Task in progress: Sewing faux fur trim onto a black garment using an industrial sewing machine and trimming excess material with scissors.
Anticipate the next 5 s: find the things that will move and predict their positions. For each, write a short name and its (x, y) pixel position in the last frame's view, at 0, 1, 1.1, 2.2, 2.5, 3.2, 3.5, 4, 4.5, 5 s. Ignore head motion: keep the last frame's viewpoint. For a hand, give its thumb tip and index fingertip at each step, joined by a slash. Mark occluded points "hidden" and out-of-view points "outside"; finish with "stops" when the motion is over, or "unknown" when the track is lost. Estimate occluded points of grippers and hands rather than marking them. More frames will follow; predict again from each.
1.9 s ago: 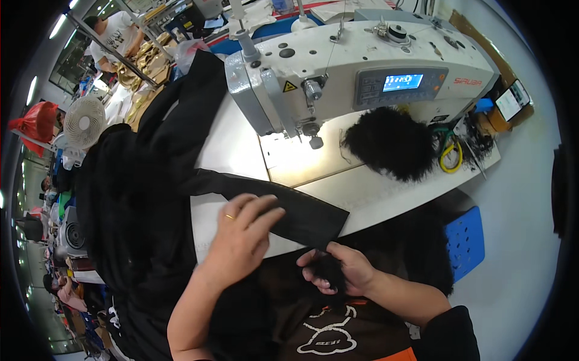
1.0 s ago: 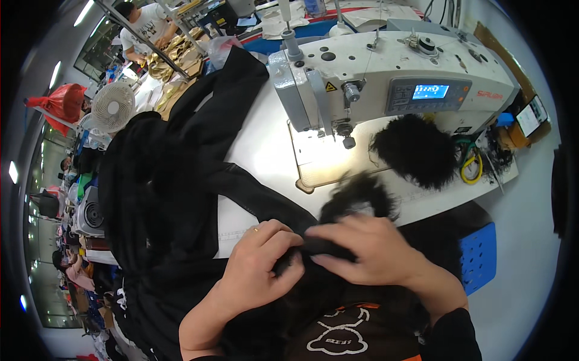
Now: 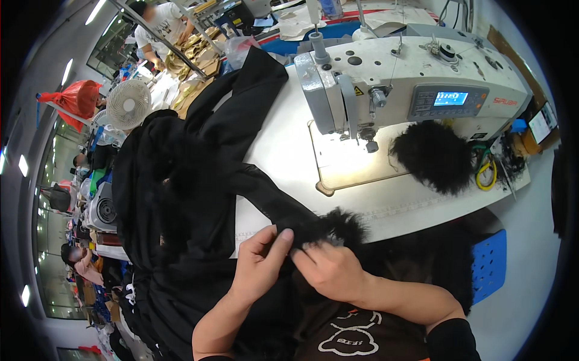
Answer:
black faux fur strip: (333, 233) (368, 228) (368, 228) (304, 220) (311, 218) (290, 221) (293, 220) (298, 224) (300, 227) (302, 226)
left hand: (286, 233)/(284, 248) (302, 228)/(301, 230) (302, 229)/(300, 231) (310, 243)/(315, 244) (317, 213)/(319, 231) (274, 211)/(282, 183) (277, 205)/(281, 186) (293, 231)/(301, 213) (298, 245)/(296, 230) (298, 246)/(297, 235)
right hand: (300, 260)/(298, 248) (369, 228)/(354, 229) (370, 226)/(354, 228) (326, 252)/(332, 243) (326, 257)/(326, 249) (328, 252)/(316, 239) (327, 242)/(314, 232) (326, 239)/(314, 229) (325, 241)/(313, 231) (321, 241)/(315, 231)

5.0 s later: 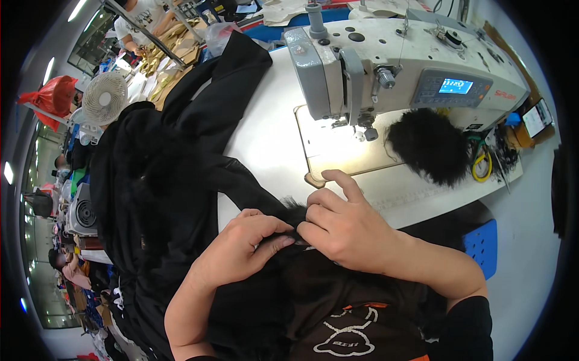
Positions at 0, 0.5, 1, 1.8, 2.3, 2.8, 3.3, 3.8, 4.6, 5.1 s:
black garment: (185, 179) (187, 178) (186, 177) (181, 177) (185, 177) (178, 130) (193, 144) (199, 135) (193, 140) (187, 143)
black faux fur strip: (293, 222) (297, 225) (296, 226) (291, 226) (298, 241) (222, 132) (324, 183) hidden hidden (346, 172)
left hand: (289, 245)/(288, 232) (288, 243)/(290, 230) (284, 239)/(288, 227) (263, 259)/(285, 247) (270, 254)/(286, 242) (221, 178)/(225, 156) (308, 192)/(316, 180) (311, 174)/(321, 159) (328, 176)/(330, 166) (328, 174)/(329, 167)
right hand: (314, 238)/(307, 228) (311, 240)/(310, 229) (309, 235)/(310, 224) (334, 259)/(311, 238) (318, 254)/(312, 241) (268, 165)/(253, 152) (349, 181)/(337, 177) (365, 162)/(368, 159) (364, 170)/(369, 170) (366, 176)/(357, 163)

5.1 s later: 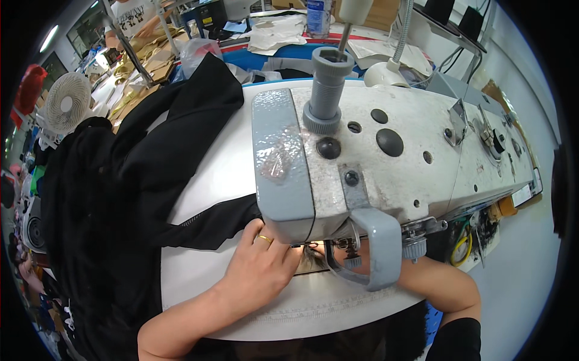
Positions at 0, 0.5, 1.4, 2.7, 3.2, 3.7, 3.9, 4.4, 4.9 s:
left hand: (288, 259)/(290, 252) (293, 252)/(295, 246) (279, 247)/(287, 237) (270, 248)/(277, 236) (281, 258)/(285, 249) (268, 249)/(274, 229) (263, 243)/(266, 227) (265, 254)/(277, 241) (279, 248)/(278, 236)
right hand: (331, 257)/(323, 242) (326, 259)/(321, 249) (332, 250)/(332, 247) (323, 246)/(324, 239) (327, 257)/(320, 248) (328, 255)/(319, 247) (331, 251)/(320, 245) (334, 246)/(334, 236) (334, 232)/(340, 225)

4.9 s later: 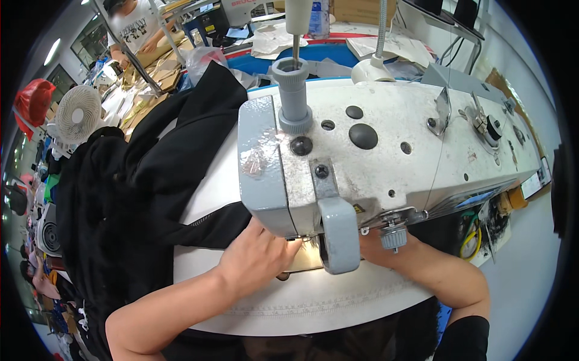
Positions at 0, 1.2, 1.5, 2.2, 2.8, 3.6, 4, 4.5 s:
black garment: (140, 199) (141, 199) (144, 201) (149, 199) (153, 200) (145, 196) stops
left hand: (287, 246)/(287, 234) (286, 258)/(288, 247) (288, 270)/(299, 256) (284, 276)/(293, 260) (288, 282)/(298, 270) (280, 254)/(283, 246) (281, 244)/(279, 244) (283, 247)/(289, 236)
right hand: (342, 230)/(349, 223) (349, 240)/(341, 230) (334, 252)/(331, 246) (343, 254)/(334, 243) (339, 260)/(329, 248) (349, 227)/(346, 219) (354, 221)/(351, 213) (349, 224)/(340, 208)

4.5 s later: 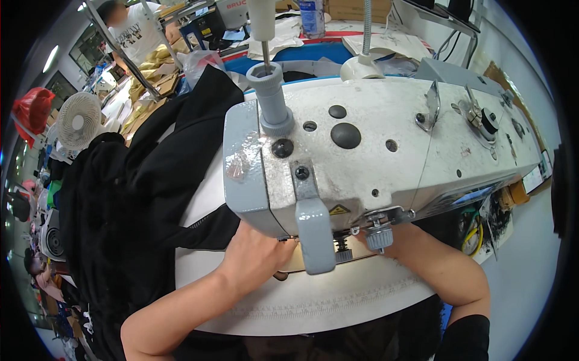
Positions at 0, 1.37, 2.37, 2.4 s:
left hand: (280, 247)/(286, 236) (280, 277)/(295, 266) (271, 270)/(285, 256) (272, 268)/(285, 254)
right hand: (344, 223)/(335, 207) (337, 266)/(324, 259) (342, 252)/(335, 240) (341, 247)/(338, 237)

